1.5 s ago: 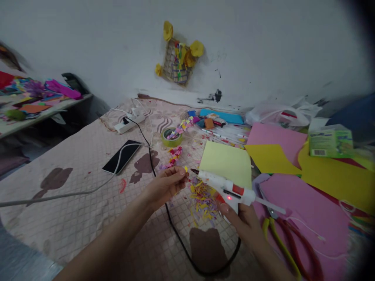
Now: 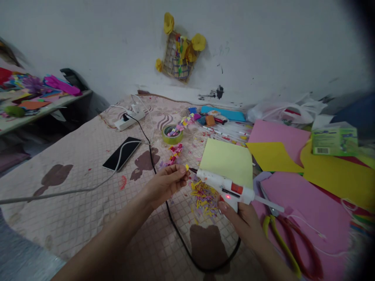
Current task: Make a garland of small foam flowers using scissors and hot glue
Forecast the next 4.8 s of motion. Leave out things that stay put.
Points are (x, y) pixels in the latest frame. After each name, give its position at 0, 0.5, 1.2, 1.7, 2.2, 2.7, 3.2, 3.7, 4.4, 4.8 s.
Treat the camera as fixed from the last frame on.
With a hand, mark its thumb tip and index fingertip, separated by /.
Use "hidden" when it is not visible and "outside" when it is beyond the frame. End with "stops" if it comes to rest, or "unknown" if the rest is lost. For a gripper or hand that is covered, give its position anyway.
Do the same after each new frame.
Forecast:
short string of yellow and pink foam flowers: (191, 176) (172, 185) (171, 185) (171, 184) (167, 186) (168, 187) (170, 190) (168, 187) (167, 197) (168, 196)
left hand: (188, 171)/(187, 172) (167, 169)/(165, 171) (168, 184)/(167, 184) (167, 184)/(166, 184) (163, 183)/(161, 184) (163, 184)/(162, 185) (164, 187)/(163, 189) (162, 187)/(160, 188) (162, 191)/(161, 192) (163, 190)/(162, 192)

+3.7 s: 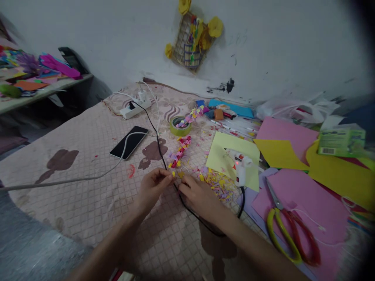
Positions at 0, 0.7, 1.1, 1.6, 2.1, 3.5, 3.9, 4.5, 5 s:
short string of yellow and pink foam flowers: (178, 177) (178, 186) (178, 185) (178, 185) (180, 185) (181, 185) (182, 185) (184, 186) (187, 185)
left hand: (174, 176)/(171, 178) (174, 180)/(172, 182) (175, 180)/(173, 181) (174, 179)/(172, 181) (176, 180)/(174, 181) (177, 178)/(175, 180) (180, 179)/(177, 180) (183, 183)/(180, 184) (185, 185)/(184, 187)
right hand: (184, 192)/(181, 192) (187, 179)/(180, 179) (184, 179)/(179, 178) (182, 178)/(174, 177) (190, 182)/(186, 184) (191, 185)/(187, 183) (191, 185)/(187, 183) (191, 186)/(189, 185) (190, 184)/(190, 183)

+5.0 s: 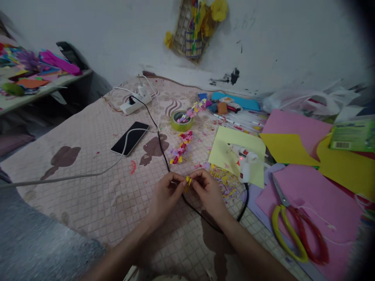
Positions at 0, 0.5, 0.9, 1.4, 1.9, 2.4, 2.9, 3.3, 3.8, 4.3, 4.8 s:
short string of yellow and pink foam flowers: (188, 182) (188, 181) (189, 181) (189, 182) (188, 181) (190, 181) (190, 179) (195, 178) (199, 174) (201, 173) (192, 177)
left hand: (187, 182)/(186, 184) (186, 183)/(187, 184) (184, 184)/(187, 185) (185, 185)/(188, 186) (183, 188)/(180, 176) (184, 186)/(187, 185) (183, 182)/(183, 177) (191, 186)/(190, 167) (197, 185)/(193, 176) (198, 185)/(196, 179) (187, 193)/(184, 185)
right hand: (191, 181)/(191, 180) (191, 181)/(191, 180) (191, 181)/(191, 179) (191, 181)/(191, 179) (192, 180)/(192, 179) (194, 179)/(193, 178) (198, 175)/(194, 173) (199, 165)/(197, 164) (204, 156)/(202, 155) (210, 152)/(206, 151) (204, 157)/(200, 155)

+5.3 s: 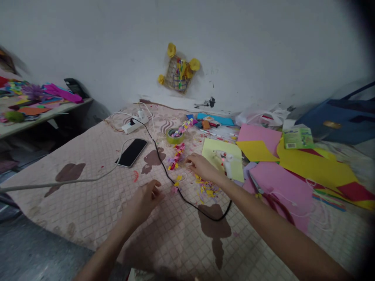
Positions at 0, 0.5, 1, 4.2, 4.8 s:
short string of yellow and pink foam flowers: (178, 182) (180, 179) (174, 185) (183, 193) (179, 189)
left hand: (163, 194)/(163, 189) (173, 185)/(173, 184) (168, 180)/(170, 178) (171, 208)/(170, 203) (173, 203)/(172, 208)
right hand: (190, 167)/(186, 166) (205, 184)/(200, 184) (172, 192)/(171, 181) (187, 179)/(186, 180) (187, 176)/(186, 177)

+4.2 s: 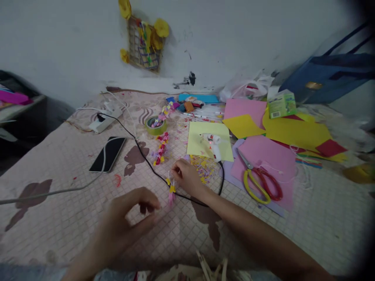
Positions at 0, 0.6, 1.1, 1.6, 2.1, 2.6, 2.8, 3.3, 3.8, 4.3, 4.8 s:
short string of yellow and pink foam flowers: (172, 188) (167, 185) (165, 180) stops
left hand: (159, 211)/(157, 206) (163, 202)/(163, 207) (155, 202)/(154, 198) (149, 198)/(148, 196) (132, 198)/(131, 193) (136, 194)/(117, 180) (134, 193)/(93, 182) (143, 194)/(118, 184) (190, 187)/(189, 181) (211, 172)/(206, 174) (208, 171)/(205, 177)
right hand: (175, 172)/(173, 173) (174, 169)/(173, 170) (182, 165)/(175, 163) (183, 206)/(179, 206) (175, 203)/(162, 195) (174, 206)/(163, 196) (180, 209)/(170, 205) (216, 173)/(215, 175) (207, 176)/(207, 178) (211, 172)/(211, 169) (211, 172)/(213, 178)

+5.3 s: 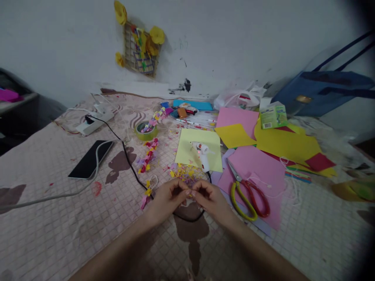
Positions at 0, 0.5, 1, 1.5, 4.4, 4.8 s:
scissors with red and yellow handles: (240, 181) (241, 181) (249, 187) (221, 181) hidden (196, 194)
small yellow foam square: (191, 192) (185, 180) (190, 174) (186, 179) (172, 164) (172, 165)
left hand: (193, 191)/(188, 194) (186, 179)/(182, 184) (188, 174)/(184, 178) (185, 177)/(183, 182) (173, 164)/(172, 168) (174, 164)/(171, 169)
right hand: (191, 191)/(195, 196) (241, 187)/(245, 186) (247, 196)/(254, 191) (201, 193)/(201, 188) unknown

